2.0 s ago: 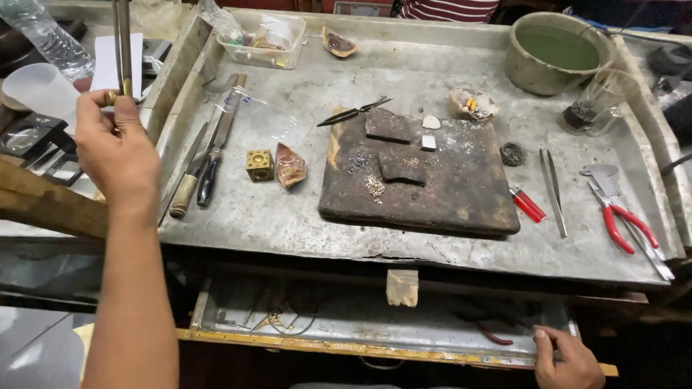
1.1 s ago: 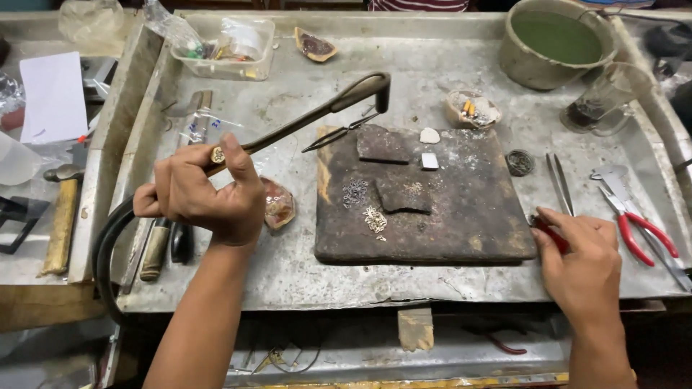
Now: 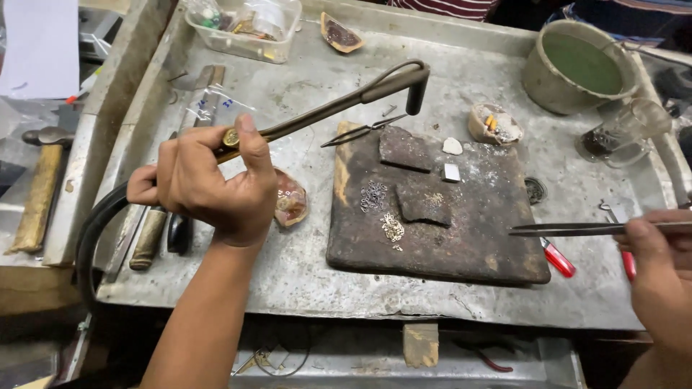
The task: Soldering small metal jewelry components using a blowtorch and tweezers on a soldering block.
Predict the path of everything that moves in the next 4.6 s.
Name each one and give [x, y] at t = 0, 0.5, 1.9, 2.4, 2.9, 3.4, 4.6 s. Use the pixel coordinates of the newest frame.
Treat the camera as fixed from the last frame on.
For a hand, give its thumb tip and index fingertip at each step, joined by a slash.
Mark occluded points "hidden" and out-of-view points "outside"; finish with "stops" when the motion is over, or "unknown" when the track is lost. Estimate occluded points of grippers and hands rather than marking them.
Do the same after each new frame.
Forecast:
long steel tweezers: [616, 228] [528, 214] [478, 238] [501, 225] [492, 228] [493, 224] [498, 222]
left hand: [238, 119]/[231, 142] [241, 114]/[233, 140] [248, 111]/[239, 136] [250, 109]/[241, 134] [253, 111]/[244, 136] [246, 112]/[241, 137] [252, 112]/[243, 137]
right hand: [639, 218]/[640, 215] [489, 222]/[491, 210] [451, 234]/[453, 222] [481, 219]/[482, 217] [472, 221]/[470, 216] [479, 220]/[474, 216] [484, 215]/[482, 215]

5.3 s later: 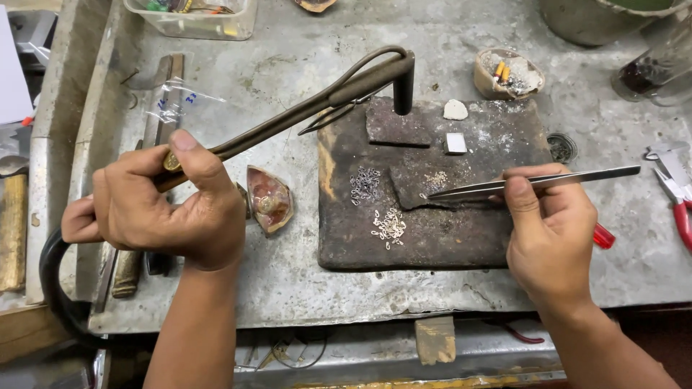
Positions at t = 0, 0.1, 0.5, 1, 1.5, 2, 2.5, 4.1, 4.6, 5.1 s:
brass blowtorch with black hose: [259, 132] [262, 133] [265, 133] [265, 136] [265, 136] [270, 153] [289, 184] [292, 173] [272, 162] [269, 163]
long steel tweezers: [534, 183] [535, 183] [534, 197] [540, 205] [542, 199] [668, 220] outside outside outside outside
red lighter: [601, 234] [601, 234] [601, 234] [601, 234] [601, 234] [601, 234] [632, 240] [646, 218] stops
left hand: [168, 140]/[181, 173] [168, 140]/[181, 171] [170, 141]/[185, 174] [173, 142]/[185, 173] [173, 145]/[185, 172] [176, 157]/[185, 191] [195, 182]/[195, 201] [184, 179]/[198, 192] [164, 180]/[183, 194] [161, 183]/[180, 194]
right hand: [514, 178]/[511, 175] [514, 179]/[510, 175] [501, 192]/[507, 190] [509, 196]/[514, 194] [518, 191]/[517, 188] [633, 211]/[622, 199] [619, 258]/[621, 198] outside outside outside

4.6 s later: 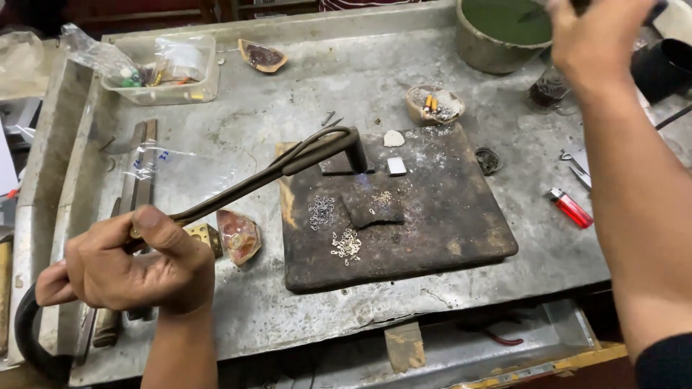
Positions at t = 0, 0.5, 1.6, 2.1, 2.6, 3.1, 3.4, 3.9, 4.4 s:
brass blowtorch with black hose: [227, 196] [225, 196] [281, 223] [281, 230] [268, 218] [265, 217] [269, 216] [273, 218] [296, 222]
long steel tweezers: [547, 11] [550, 21] [462, 156] [464, 163] [534, 201] [529, 176] [466, 147] [460, 156] [470, 148]
left hand: [133, 217]/[153, 230] [132, 221]/[150, 231] [199, 224]/[198, 234] [188, 231]/[189, 237] [181, 222]/[186, 234] [177, 222]/[186, 238] [179, 219]/[187, 234] [183, 220]/[189, 230] [212, 227]/[203, 228]
right hand: [557, 2]/outside outside/[588, 17] [459, 167]/[461, 157] [451, 182]/[453, 167] [529, 193]/[508, 172] [552, 214]/[533, 159] [468, 150]/[459, 143] [450, 171]/[447, 161] [451, 165]/[452, 158]

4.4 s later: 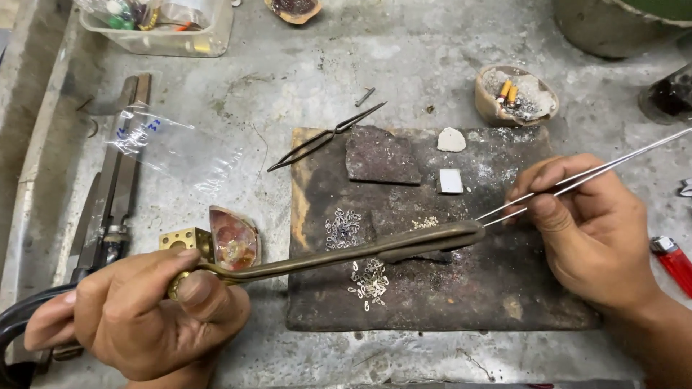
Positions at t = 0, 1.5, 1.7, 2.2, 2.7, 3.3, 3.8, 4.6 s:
brass blowtorch with black hose: [308, 260] [311, 270] [312, 271] [315, 263] [319, 263] [332, 252] stops
long steel tweezers: [573, 182] [549, 211] [550, 212] [566, 187] [576, 183] [588, 177] stops
left hand: [184, 272]/[179, 258] [196, 269]/[191, 259] [198, 270]/[193, 259] [200, 275]/[191, 258] [191, 278]/[182, 255] [213, 269]/[208, 251] [221, 267]/[210, 249] [219, 266]/[210, 251]
right hand: [537, 200]/[538, 189] [509, 239]/[511, 227] [508, 241]/[512, 228] [520, 212]/[524, 199] [543, 193]/[547, 183] [535, 197]/[540, 187] [532, 197]/[539, 186] [532, 202]/[537, 187]

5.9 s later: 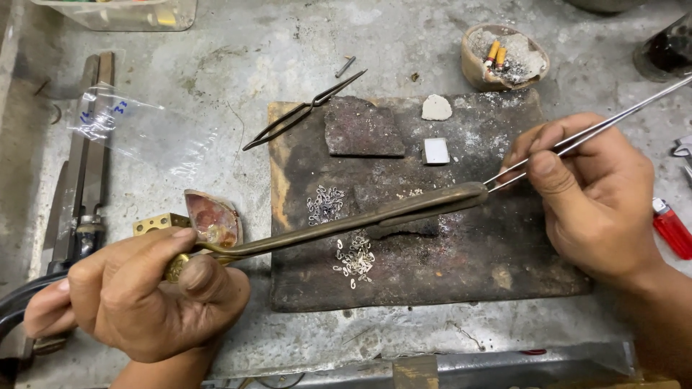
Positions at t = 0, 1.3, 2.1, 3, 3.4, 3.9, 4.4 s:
brass blowtorch with black hose: [308, 232] [285, 235] [287, 234] [268, 237] [281, 242] [281, 244] [283, 249]
long steel tweezers: [578, 137] [571, 151] [556, 160] [569, 154] [567, 151] [560, 161] [554, 169]
left hand: [175, 257]/[173, 237] [153, 245]/[151, 242] [154, 245]/[151, 238] [135, 242]/[136, 236] [149, 256]/[147, 243] [151, 248]/[145, 246] [157, 248]/[160, 253]
right hand: [534, 159]/[536, 149] [508, 182]/[516, 167] [504, 185]/[518, 166] [526, 170]/[533, 158] [531, 163]/[537, 154] [527, 174]/[540, 160] [512, 187]/[527, 170]

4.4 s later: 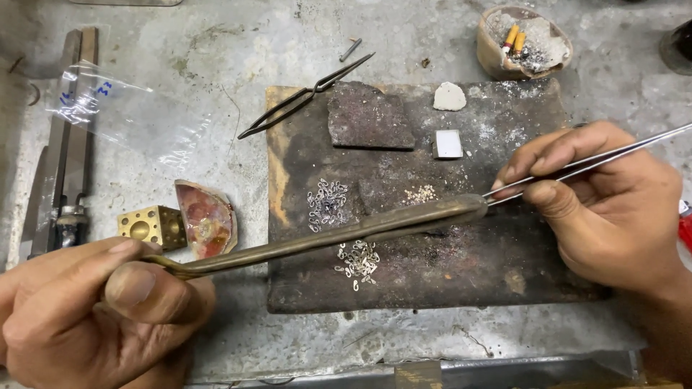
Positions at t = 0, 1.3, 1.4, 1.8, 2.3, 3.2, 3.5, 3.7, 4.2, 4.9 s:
brass blowtorch with black hose: [279, 249] [283, 255] [282, 256] [287, 256] [288, 262] [281, 249] [282, 246] [283, 246] [282, 247] [279, 243]
long steel tweezers: [578, 168] [559, 167] [560, 165] [561, 158] [564, 157] [580, 153] [577, 152] [577, 150] [581, 154] [588, 155]
left hand: [138, 248]/[143, 253] [133, 257]/[137, 254] [132, 264]/[126, 252] [151, 258]/[147, 255] [152, 272]/[141, 263] [121, 272]/[112, 252] [124, 262]/[118, 248] [126, 263]/[118, 252] [123, 266]/[118, 250] [121, 261]/[118, 243]
right hand: [530, 186]/[547, 168] [525, 188]/[538, 166] [524, 188]/[536, 164] [508, 187]/[518, 165] [519, 174]/[537, 154] [529, 170]/[542, 156] [529, 169]/[542, 154] [529, 167]/[543, 153] [523, 183]/[537, 163] [557, 170]/[567, 149]

